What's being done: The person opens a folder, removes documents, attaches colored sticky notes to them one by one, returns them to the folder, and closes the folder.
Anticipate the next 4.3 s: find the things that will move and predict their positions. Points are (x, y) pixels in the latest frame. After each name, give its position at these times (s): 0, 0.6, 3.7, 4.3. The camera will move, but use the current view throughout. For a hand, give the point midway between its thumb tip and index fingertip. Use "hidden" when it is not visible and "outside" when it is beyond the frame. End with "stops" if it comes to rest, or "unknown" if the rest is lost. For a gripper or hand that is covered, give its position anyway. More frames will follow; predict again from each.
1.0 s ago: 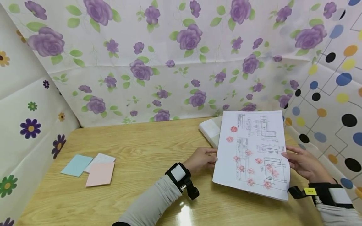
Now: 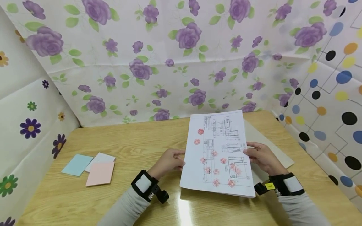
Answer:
stack of printed documents with red stamps: (217, 153) (198, 158) (186, 168) (186, 168)
pink sticky note pad: (101, 174) (101, 174) (108, 168) (113, 164)
left hand: (183, 157) (167, 165) (110, 170) (116, 163)
right hand: (239, 146) (219, 150) (216, 155) (218, 154)

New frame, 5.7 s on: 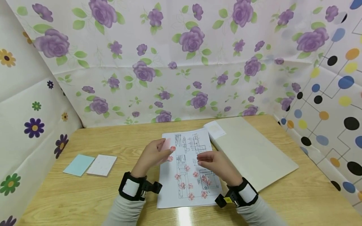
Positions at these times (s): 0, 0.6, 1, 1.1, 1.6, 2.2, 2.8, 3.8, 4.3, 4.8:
pink sticky note pad: (165, 148) (176, 149) (179, 151) (179, 152) (181, 152) (185, 152) (188, 154) (192, 150) (193, 147) (196, 147)
single pink sticky note: hidden hidden hidden hidden hidden hidden (181, 150) (177, 146) (175, 145) (166, 142)
left hand: (167, 144) (177, 143) (180, 145) (180, 146) (177, 145) (183, 150) (180, 147) (172, 142) (169, 141) unknown
right hand: (195, 159) (179, 158) (180, 156) (180, 156) (181, 156) (182, 155) (187, 154) (193, 151) (196, 149) (201, 146)

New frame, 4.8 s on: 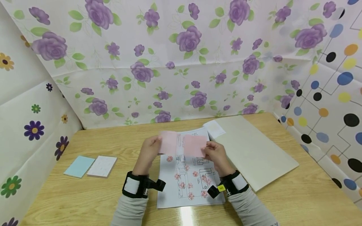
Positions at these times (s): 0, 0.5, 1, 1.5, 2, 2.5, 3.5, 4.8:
pink sticky note pad: (195, 146) (206, 140) (219, 134) (203, 135) (169, 145) (159, 152) (156, 165) (156, 165)
single pink sticky note: (164, 142) (155, 140) (155, 140) (151, 140) (148, 135) (143, 133) (147, 135) (166, 142)
right hand: (201, 146) (211, 141) (221, 137) (208, 137) (176, 145) (165, 150) (164, 154) (173, 145)

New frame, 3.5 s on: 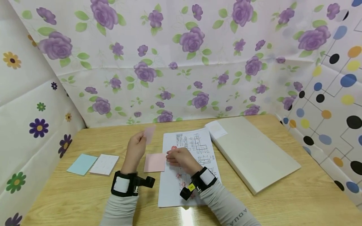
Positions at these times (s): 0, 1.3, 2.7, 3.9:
single pink sticky note: (149, 134) (168, 142) (176, 146) (176, 150)
left hand: (145, 134) (163, 145) (167, 144) (167, 151)
right hand: (166, 154) (174, 145) (182, 144) (182, 147)

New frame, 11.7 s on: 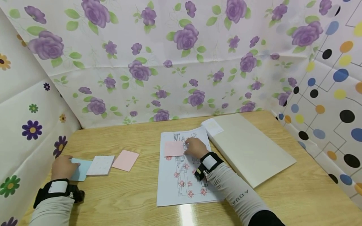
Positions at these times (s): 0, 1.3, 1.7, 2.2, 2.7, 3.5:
blue sticky note pad: (81, 169) (96, 148) (121, 141) (146, 137) (162, 135) (171, 138)
left hand: (75, 160) (94, 134) (118, 128) (143, 126) (157, 124) (164, 127)
right hand: (183, 148) (184, 148) (182, 147) (180, 146) (177, 140) (176, 142)

